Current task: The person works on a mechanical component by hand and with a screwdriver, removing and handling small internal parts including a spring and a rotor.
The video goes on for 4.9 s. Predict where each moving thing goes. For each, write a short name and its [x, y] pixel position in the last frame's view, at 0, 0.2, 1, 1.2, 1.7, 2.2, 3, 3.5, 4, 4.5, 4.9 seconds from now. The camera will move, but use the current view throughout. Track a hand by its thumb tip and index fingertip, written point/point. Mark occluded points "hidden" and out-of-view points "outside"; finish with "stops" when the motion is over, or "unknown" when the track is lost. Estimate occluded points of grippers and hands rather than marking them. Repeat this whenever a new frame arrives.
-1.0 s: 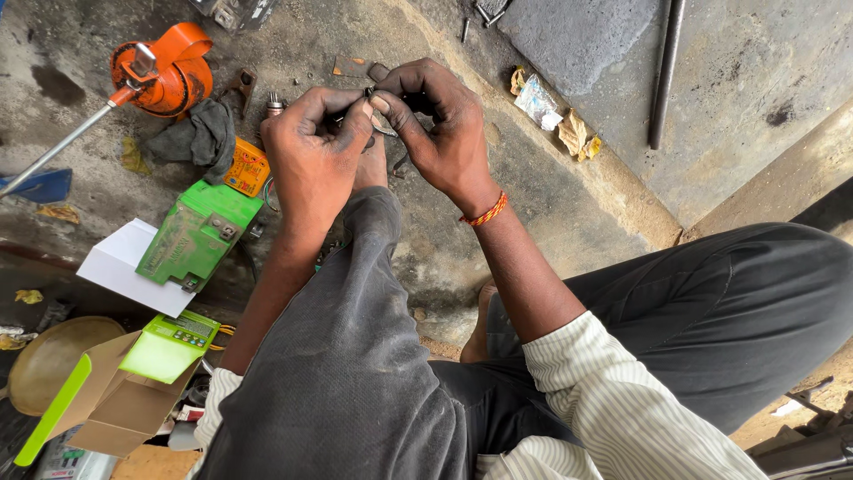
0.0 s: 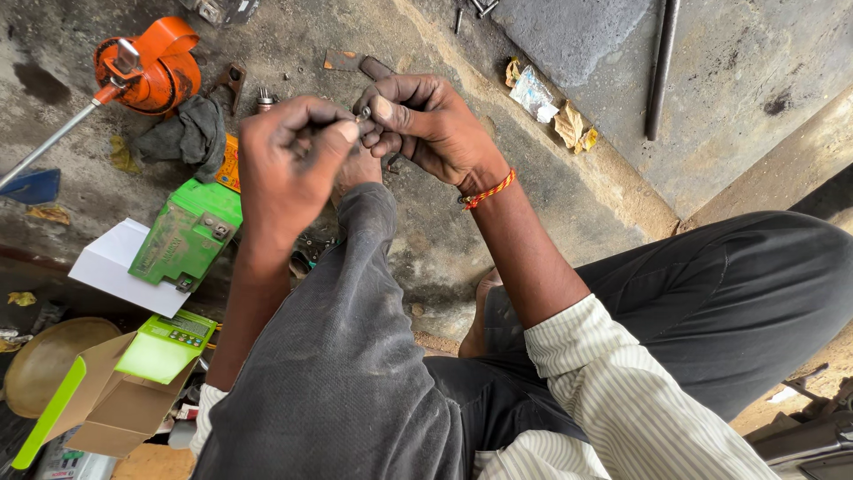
round grey metal motor end housing: hidden hidden [433, 118] [423, 107] [419, 101] [417, 94] [420, 91] [423, 91] [421, 108] [444, 71] [432, 77]
small metal spring: [365, 113] [375, 117] [405, 128] [386, 127] [414, 125] [434, 121] hidden hidden hidden hidden hidden
left hand: [354, 127]/[352, 127] [377, 136]/[357, 104] [399, 125]/[392, 112] [376, 135]/[368, 120] [406, 142]/[397, 127] [425, 129]/[429, 108] [431, 116]/[438, 100] [432, 140]/[446, 111] [422, 159]/[453, 112] [271, 163]/[254, 146] [360, 125]/[326, 108]
right hand: [387, 105]/[369, 103] [390, 103]/[369, 103] [424, 156]/[450, 87] [401, 148]/[442, 68] [381, 142]/[422, 74] [387, 132]/[434, 69] [392, 115]/[438, 65] [393, 126]/[439, 71] [399, 175]/[426, 86] [405, 115]/[460, 54] [400, 121]/[453, 68]

